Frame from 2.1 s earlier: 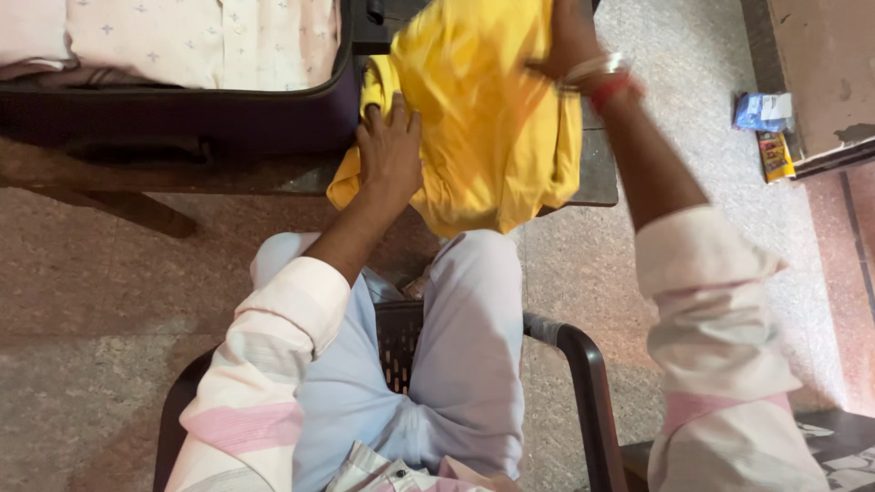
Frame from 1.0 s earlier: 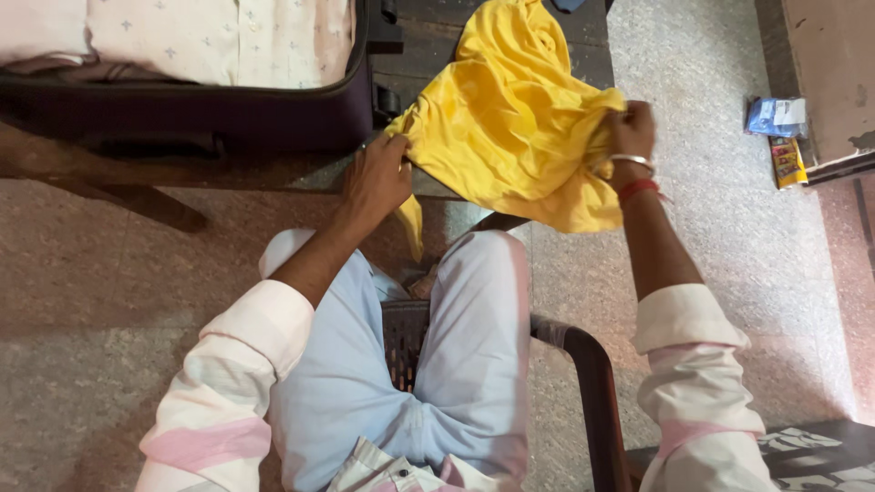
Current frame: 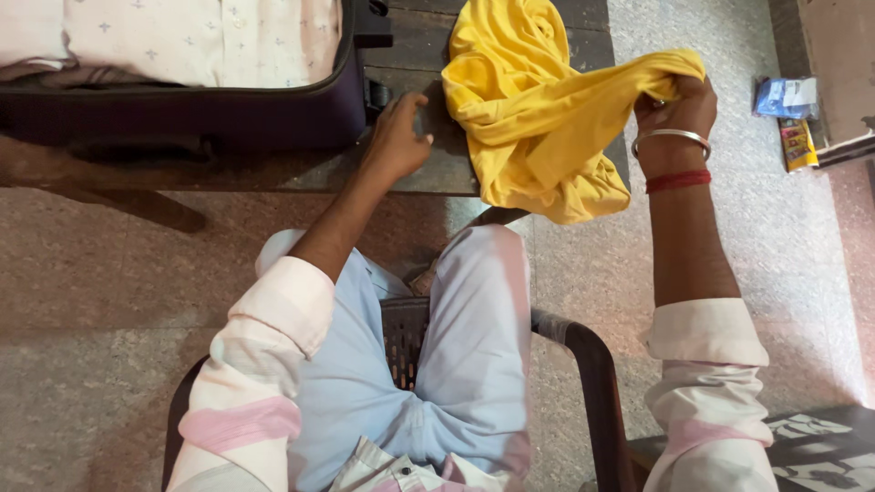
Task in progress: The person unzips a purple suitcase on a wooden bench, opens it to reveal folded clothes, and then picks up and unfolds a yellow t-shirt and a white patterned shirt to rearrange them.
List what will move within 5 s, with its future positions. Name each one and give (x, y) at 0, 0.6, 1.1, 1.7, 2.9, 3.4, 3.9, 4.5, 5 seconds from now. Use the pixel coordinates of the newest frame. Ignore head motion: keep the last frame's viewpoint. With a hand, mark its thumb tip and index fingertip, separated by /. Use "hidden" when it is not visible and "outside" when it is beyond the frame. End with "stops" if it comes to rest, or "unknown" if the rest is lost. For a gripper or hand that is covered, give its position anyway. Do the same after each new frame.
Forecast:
yellow t-shirt: (540, 112) (532, 105) (517, 105) (501, 108) (627, 53) (567, 77) (552, 100) (501, 135) (477, 131)
left hand: (429, 138)/(422, 98) (482, 85)/(469, 84) (454, 94)/(467, 91) (466, 146)/(439, 127) (490, 29)/outside (518, 40)/(511, 21) (592, 21)/(583, 11) (460, 174)/(462, 114) (477, 184)/(473, 102)
right hand: (680, 72)/(671, 59) (529, 187)/(571, 139) (589, 120)/(588, 117) (518, 190)/(544, 121) unknown

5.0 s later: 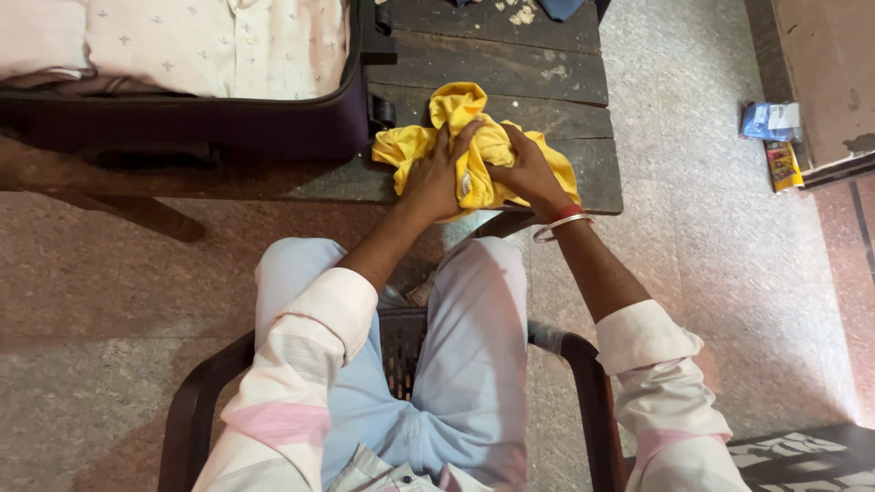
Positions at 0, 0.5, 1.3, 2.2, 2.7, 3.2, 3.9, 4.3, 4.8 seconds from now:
yellow t-shirt: (479, 148) (472, 138) (485, 118) (474, 3) outside outside hidden hidden hidden
left hand: (479, 199)/(475, 120) (456, 153)/(434, 123) (440, 176)/(421, 133) (445, 175)/(428, 145) (443, 174)/(432, 144) (443, 176)/(431, 143) (438, 186)/(430, 154) (430, 221)/(427, 185) (322, 244)/(330, 218)
right hand: (481, 167)/(498, 121) (487, 188)/(517, 113) (510, 135)/(518, 101) outside unknown

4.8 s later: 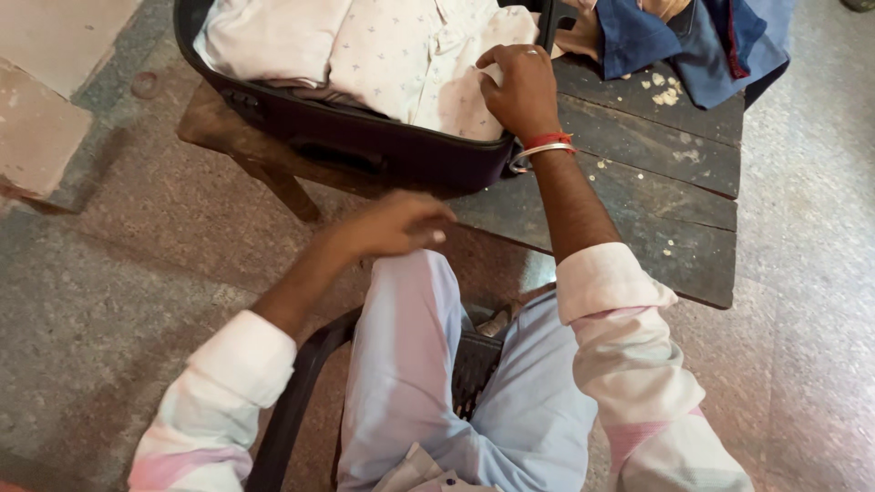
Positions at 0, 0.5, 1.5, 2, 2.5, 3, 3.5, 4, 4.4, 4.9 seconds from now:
white patterned shirt: (421, 61) (421, 61) (421, 61) (421, 61) (421, 61) (427, 65) (429, 68) (442, 73) (450, 78) (445, 68)
left hand: (441, 240)/(452, 220) (392, 58)/(400, 54) (394, 66)/(359, 10) (379, 61)/(342, 22) (369, 53)/(339, 21) (371, 58)/(339, 21) (354, 66)/(360, 54) (411, 99)/(415, 92) (408, 90)/(417, 80) (394, 61)/(369, 73)
right hand: (484, 78)/(484, 67) (483, 84)/(484, 72) (485, 90)/(483, 78) (479, 97)/(483, 80) (471, 106)/(489, 59) (457, 104)/(487, 48) (454, 82)/(489, 25) (422, 8)/(455, 17) (446, 41)/(454, 26) (471, 78)/(506, 73)

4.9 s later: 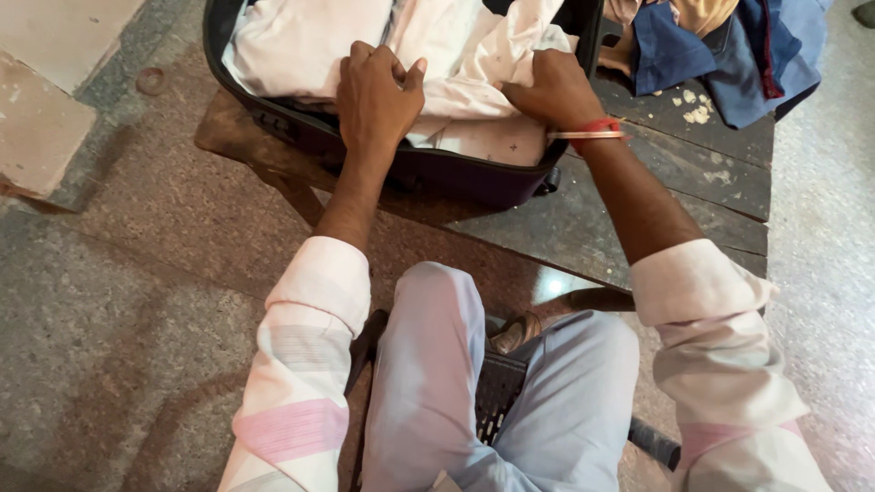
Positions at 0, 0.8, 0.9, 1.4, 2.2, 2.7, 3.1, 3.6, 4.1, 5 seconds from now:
white patterned shirt: (472, 75) (476, 68) (470, 65) (462, 74) (455, 65) (464, 71) (452, 73) (457, 73) (514, 117) (520, 124)
left hand: (424, 69)/(398, 81) (454, 125)/(448, 72) (431, 96)/(425, 68) (376, 56)/(378, 22) (404, 40)/(394, 55) (424, 74)/(409, 43) (402, 81)/(403, 70) (385, 43)/(392, 38) (453, 51)/(413, 8) (445, 17)/(435, 30)
right hand: (499, 87)/(535, 83) (482, 106)/(479, 52) (474, 121)/(470, 42) (530, 53)/outside (478, 102)/(471, 93) (492, 129)/(469, 83) (485, 128)/(468, 100) (490, 118)/(506, 103) (556, 146)/(566, 100) (577, 169)/(590, 143)

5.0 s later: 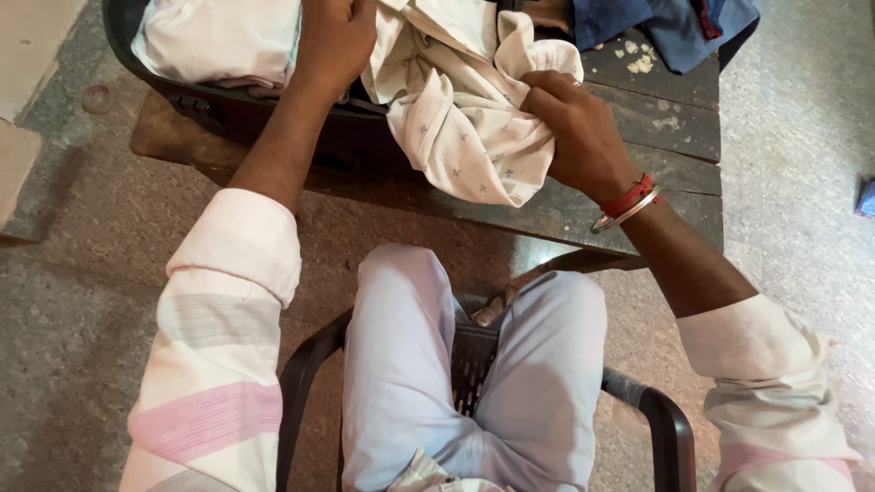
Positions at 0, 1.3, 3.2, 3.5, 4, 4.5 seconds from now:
white patterned shirt: (462, 98) (537, 133) (604, 149) (607, 172) (622, 195) (558, 188)
left hand: outside/(361, 10) (475, 79)/(472, 33) (453, 37)/(448, 46) (501, 103)/(515, 82) (503, 205)/(503, 154) (600, 152)/(587, 117)
right hand: (518, 135)/(526, 108) (616, 156)/(619, 149) (792, 154)/(772, 158) (807, 157)/(781, 154) (833, 135)/(815, 117) (627, 75)/(669, 44)

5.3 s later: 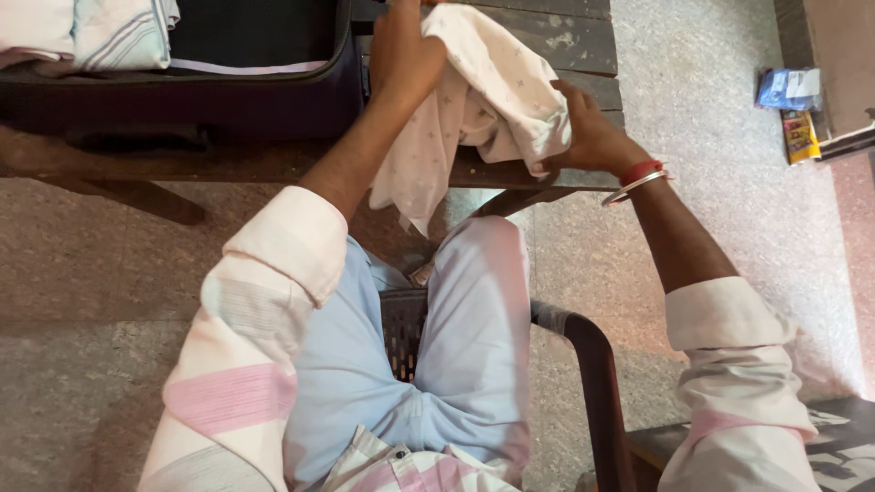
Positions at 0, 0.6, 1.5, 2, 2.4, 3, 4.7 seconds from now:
white patterned shirt: (472, 98) (483, 71) (493, 99) (497, 103) (495, 114) (502, 117) (514, 61)
left hand: (426, 39)/(431, 7) (450, 42)/(442, 14) (475, 103)/(466, 49) (472, 148)/(461, 100) (421, 197)/(403, 132) (400, 139)/(399, 130) outside
right hand: (538, 172)/(553, 79) (600, 75)/(619, 52) (453, 179)/(500, 83) (478, 147)/(487, 103) (499, 120)/(501, 102) (509, 124)/(507, 106) (692, 67)/(667, 54)

